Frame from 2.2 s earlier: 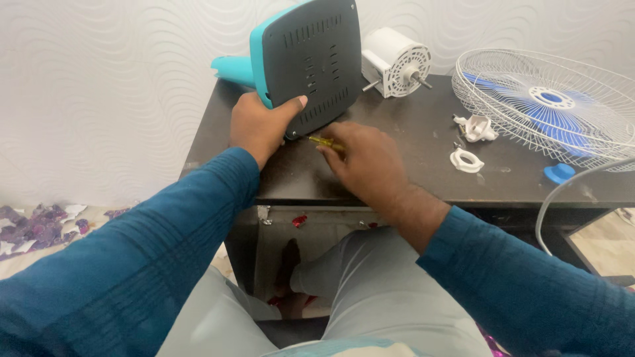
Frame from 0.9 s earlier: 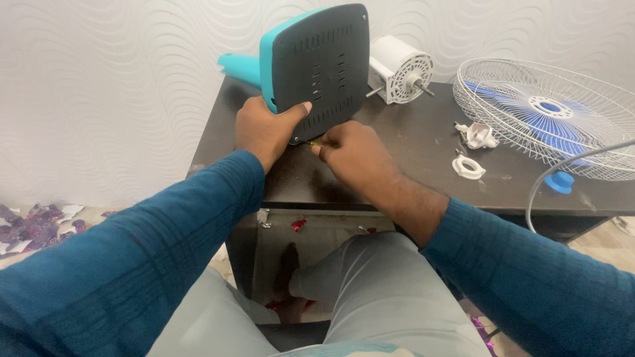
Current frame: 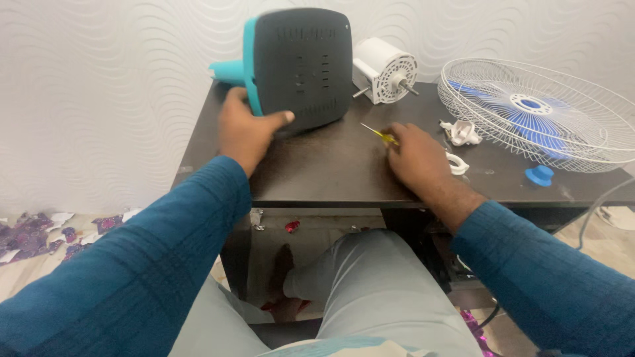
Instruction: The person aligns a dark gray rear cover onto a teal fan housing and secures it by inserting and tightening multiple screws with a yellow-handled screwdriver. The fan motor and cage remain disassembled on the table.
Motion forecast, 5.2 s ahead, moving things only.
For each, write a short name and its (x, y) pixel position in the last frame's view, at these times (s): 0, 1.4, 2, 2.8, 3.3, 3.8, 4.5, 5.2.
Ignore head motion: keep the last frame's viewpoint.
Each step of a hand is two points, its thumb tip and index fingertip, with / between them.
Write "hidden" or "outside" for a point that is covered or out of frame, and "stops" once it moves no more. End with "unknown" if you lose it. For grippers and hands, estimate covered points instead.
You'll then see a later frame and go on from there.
teal fan base with dark gray cover: (298, 69) (282, 61) (288, 66) (284, 65) (284, 59) (285, 61) stops
yellow-handled screwdriver: (386, 137) (393, 143) (393, 143) (393, 142) stops
left hand: (291, 110)/(254, 89) (251, 73)/(232, 53) (284, 115)/(266, 95) (297, 109)/(278, 100) (297, 109)/(285, 100) (299, 108)/(284, 102) (300, 110)/(286, 102) (305, 111)/(285, 105)
right hand: (388, 146)/(386, 131) (396, 151)/(395, 138) (398, 151)/(396, 139) (396, 150)/(395, 137) (423, 130)/(425, 127) (449, 148)/(450, 145) (449, 142)/(459, 140) (434, 142)/(450, 141)

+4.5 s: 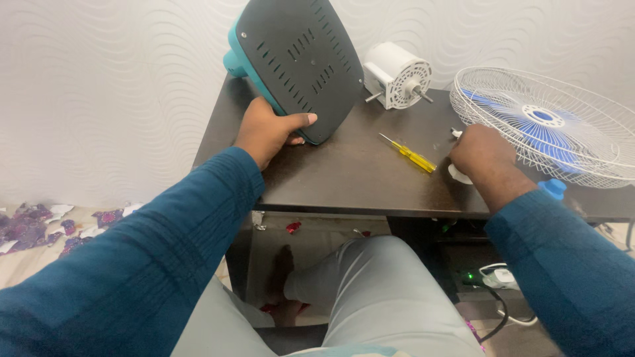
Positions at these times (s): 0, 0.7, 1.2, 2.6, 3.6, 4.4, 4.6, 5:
yellow-handled screwdriver: (409, 154) (409, 154) (409, 154) (409, 154) (409, 154) (404, 149) (398, 144) (382, 137)
small silver screw: hidden hidden (340, 129) (320, 138) stops
right hand: (456, 150)/(467, 149) (442, 150)/(458, 149) (346, 131)/(345, 128) (320, 138)/(324, 135) (331, 121)/(336, 130) (403, 155)/(407, 149) (401, 151)/(403, 142) (385, 147)/(383, 136)

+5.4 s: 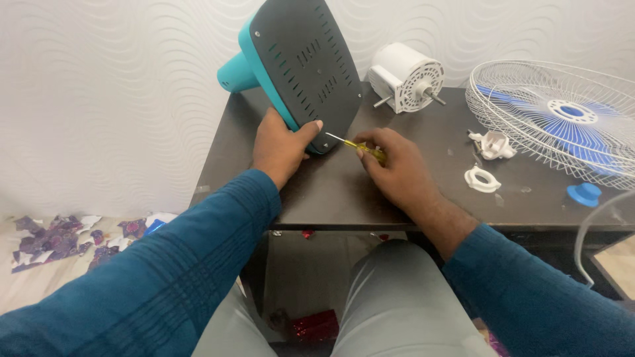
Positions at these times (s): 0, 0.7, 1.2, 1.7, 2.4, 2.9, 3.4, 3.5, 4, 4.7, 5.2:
right hand: (360, 152)/(358, 140) (360, 158)/(355, 147) (359, 161)/(359, 144) (360, 156)/(360, 146) (359, 155)/(359, 143) (356, 145)/(359, 135) (359, 148)/(366, 136) (360, 147)/(365, 137) (353, 143)/(367, 133) (356, 143)/(363, 131) (353, 136)/(368, 147)

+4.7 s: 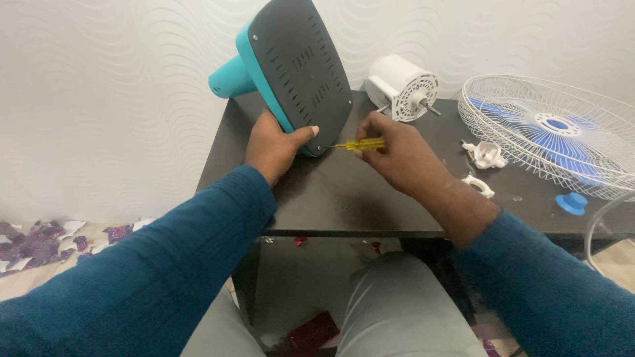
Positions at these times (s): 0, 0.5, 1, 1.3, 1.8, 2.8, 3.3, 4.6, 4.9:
yellow-handled screwdriver: (355, 145) (350, 150) (348, 145) (350, 151) (347, 149) (341, 155) (334, 151) stops
right hand: (354, 150)/(362, 138) (352, 143)/(365, 154) (350, 149)/(358, 145) (352, 147)/(364, 162) (350, 153)/(352, 146) (344, 163)/(346, 154) (338, 147)/(350, 160) (334, 162)/(342, 147) (337, 165)/(333, 150)

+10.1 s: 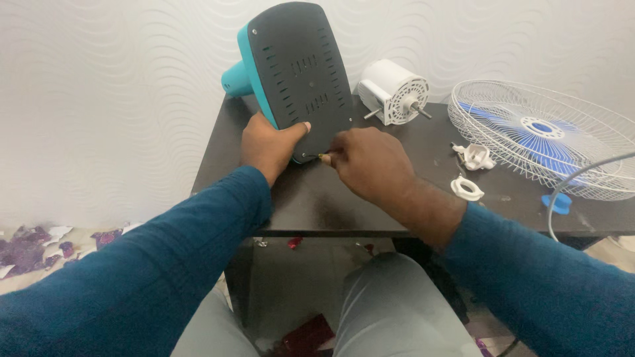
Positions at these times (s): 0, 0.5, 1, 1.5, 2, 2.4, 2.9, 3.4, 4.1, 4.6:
yellow-handled screwdriver: (323, 157) (333, 158) (322, 156) (331, 157) (320, 158) (325, 154) (328, 161) (326, 158) (327, 160) (336, 166)
right hand: (326, 160)/(339, 162) (327, 166)/(339, 155) (323, 155)/(339, 161) (330, 164)/(338, 153) (322, 161)/(339, 175) (323, 164)/(333, 154) (322, 166)/(340, 164) (322, 162)/(341, 161) (323, 166)/(333, 163) (339, 168)/(343, 172)

